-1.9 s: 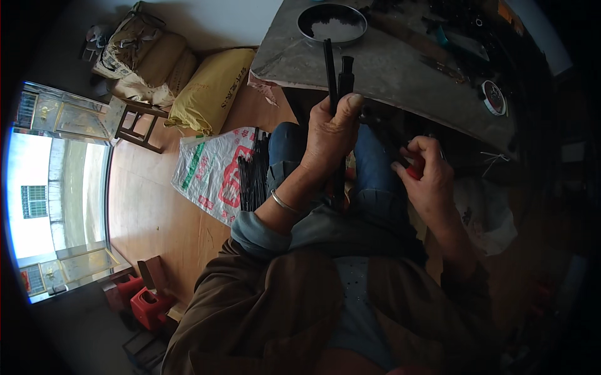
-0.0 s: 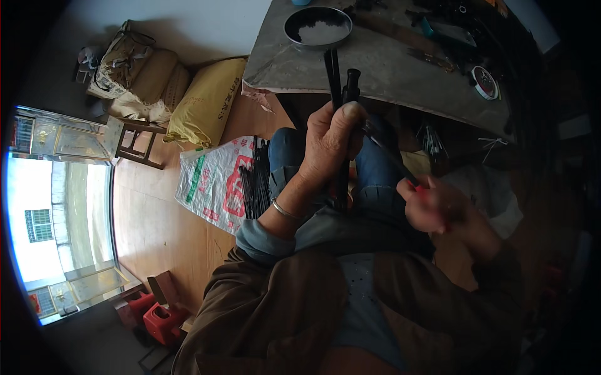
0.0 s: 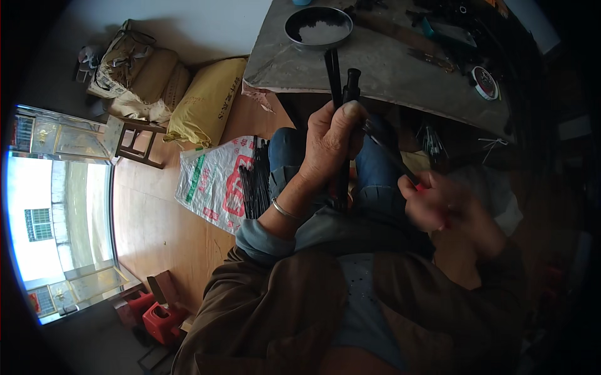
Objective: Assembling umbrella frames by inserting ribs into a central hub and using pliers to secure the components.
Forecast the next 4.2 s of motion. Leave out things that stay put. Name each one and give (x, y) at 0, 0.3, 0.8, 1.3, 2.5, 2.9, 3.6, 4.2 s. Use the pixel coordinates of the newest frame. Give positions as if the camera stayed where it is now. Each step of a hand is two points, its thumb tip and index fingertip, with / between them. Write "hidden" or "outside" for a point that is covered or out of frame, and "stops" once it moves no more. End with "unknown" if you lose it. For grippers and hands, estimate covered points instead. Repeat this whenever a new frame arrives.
red-handled black pliers: (409, 175) (389, 167) (391, 153) (387, 158) (477, 68) (480, 64) (424, 67) (346, 83)
black umbrella rib frame: (342, 131) (333, 132) (325, 130) (330, 125) (335, 124) (337, 122) (330, 124) (307, 127)
left hand: (352, 103)/(365, 120) (337, 97)/(356, 117) (327, 90)/(349, 116) (327, 84)/(355, 114) (324, 83)/(348, 106) (328, 81)/(350, 104) (325, 87)/(347, 103) (295, 90)/(324, 97)
right hand: (421, 202)/(417, 202) (406, 175)/(395, 193) (399, 172)/(392, 148) (390, 170)/(376, 176) (480, 76)/(485, 74) (481, 69)/(486, 70) (408, 78)/(403, 85) (324, 100)/(314, 104)

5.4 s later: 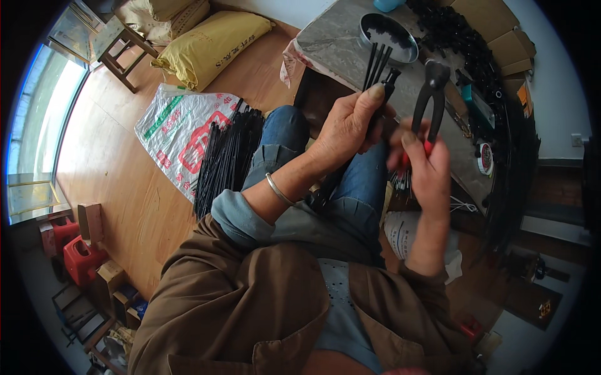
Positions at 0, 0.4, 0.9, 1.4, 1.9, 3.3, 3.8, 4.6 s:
red-handled black pliers: (427, 117) (411, 186) (420, 176) (433, 195) (429, 164) (454, 132) stops
black umbrella rib frame: (357, 129) (368, 132) (373, 132) (377, 138) (382, 133) (380, 162) (360, 156) (378, 158)
left hand: (377, 86)/(390, 120) (394, 95)/(396, 132) (395, 96)/(396, 128) (401, 99)/(399, 133) (407, 106)/(404, 121) (415, 158)/(411, 138) (379, 115)/(380, 113) (391, 107)/(400, 121)
right hand: (406, 133)/(400, 125) (402, 206)/(393, 197) (411, 182)/(414, 173) (422, 204)/(416, 203) (417, 174)/(425, 162) (353, 146)/(363, 141) (364, 135)/(368, 140) (430, 124)/(397, 122)

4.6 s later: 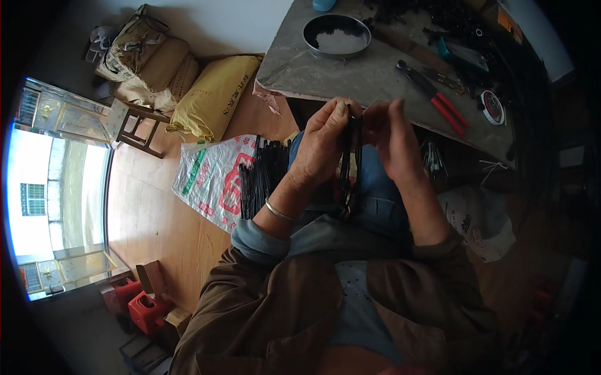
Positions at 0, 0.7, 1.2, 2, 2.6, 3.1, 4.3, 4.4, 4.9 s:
black umbrella rib frame: (350, 157) (351, 164) (353, 164) (357, 164) (361, 167) (360, 166) (366, 133) (365, 134) (356, 146)
small black plastic hub: hidden hidden hidden hidden hidden hidden hidden (335, 25) (351, 87)
left hand: (342, 105)/(360, 113) (348, 104)/(366, 113) (350, 105)/(363, 111) (351, 104)/(364, 119) (359, 113)/(373, 123) (369, 123)/(372, 119) (330, 29)/(331, 23) (335, 26)/(336, 20) (341, 74)/(351, 81)
right hand: (397, 101)/(366, 114) (369, 124)/(363, 125) (350, 130)/(360, 120) (363, 130)/(361, 132) (378, 124)/(371, 127) (380, 119)/(376, 122) (372, 128)/(371, 123) (372, 126)/(370, 121) (357, 126)/(353, 123)

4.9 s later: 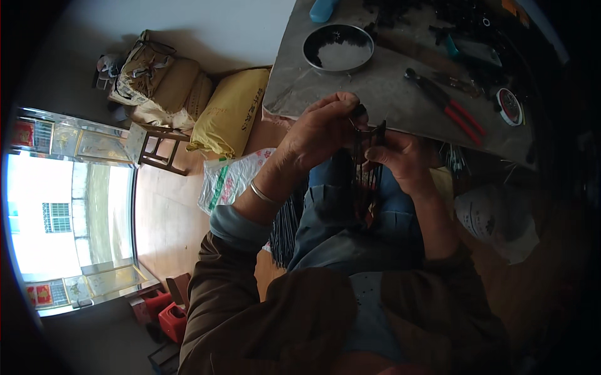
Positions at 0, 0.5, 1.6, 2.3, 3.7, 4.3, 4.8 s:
black umbrella rib frame: (368, 171) (356, 180) (355, 177) (359, 179) (371, 180) (374, 188) (373, 182)
small black plastic hub: (358, 111) (347, 126) (348, 126) (356, 124) (363, 121) (374, 143) (366, 125)
left hand: (346, 98)/(356, 103) (335, 116)/(354, 119) (337, 112)/(355, 115) (350, 106)/(361, 118) (365, 131)/(367, 113) (368, 141)/(391, 133) (374, 134)/(369, 116)
right hand: (367, 151)/(364, 146) (354, 160)/(352, 157) (351, 154)/(348, 151) (359, 151)/(356, 148) (370, 145)/(366, 149) (366, 166)/(369, 171) (364, 151)/(366, 155)

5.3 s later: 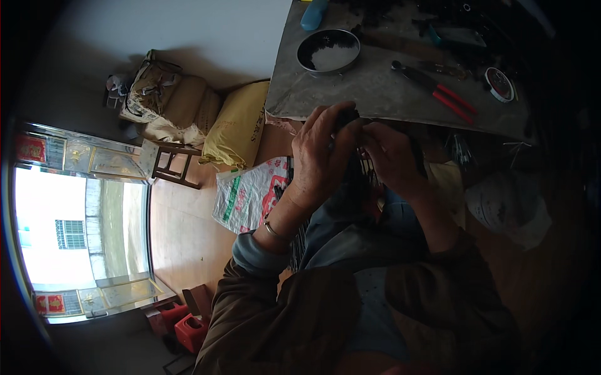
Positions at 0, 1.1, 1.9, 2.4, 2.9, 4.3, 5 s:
red-handled black pliers: (436, 89) (436, 89) (436, 89) (436, 89) (436, 89) (396, 127) (383, 185)
black umbrella rib frame: (364, 167) (358, 170) (353, 172) (352, 173) (334, 165) (329, 170) (339, 170)
small black plastic hub: (347, 117) (342, 121) (337, 124) (333, 128) (328, 126) (327, 130) hidden
left hand: (354, 127)/(350, 108) (355, 132)/(351, 122) (347, 133)/(350, 119) (347, 139)/(350, 127) (316, 124)/(346, 137) (299, 110)/(344, 129) (316, 114)/(352, 137)
right hand: (358, 140)/(358, 138) (362, 155)/(355, 142) (360, 152)/(352, 140) (356, 157)/(349, 146) (363, 138)/(371, 111) (417, 132)/(404, 117) (395, 200)/(389, 197)

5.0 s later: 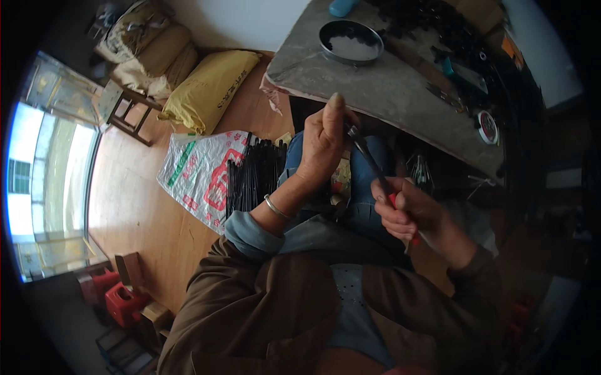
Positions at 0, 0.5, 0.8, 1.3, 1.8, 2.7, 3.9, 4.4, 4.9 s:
red-handled black pliers: (383, 183) (388, 182) (381, 180) (378, 174) (379, 174) (477, 132) (499, 110) (498, 106) (391, 100)
black umbrella rib frame: (339, 157) (339, 161) (334, 162) (332, 163) (333, 163) (333, 152) (361, 164) (355, 164) (335, 161)
small black plastic hub: hidden hidden hidden hidden hidden (323, 122) (353, 131) (349, 128) (341, 119)
left hand: (338, 95)/(357, 129) (328, 96)/(355, 133) (331, 97)/(355, 133) (323, 94)/(351, 130) (330, 94)/(355, 135) (307, 93)/(337, 127) (336, 114)/(374, 133) (337, 111)/(370, 128) (332, 114)/(353, 109)
right hand: (390, 200)/(381, 196) (387, 211)/(382, 202) (405, 188)/(388, 206) (382, 189)/(371, 200) (384, 185)/(370, 199) (469, 130)/(475, 126) (491, 113)/(493, 118) (489, 107)/(489, 115) (378, 104)/(370, 115)

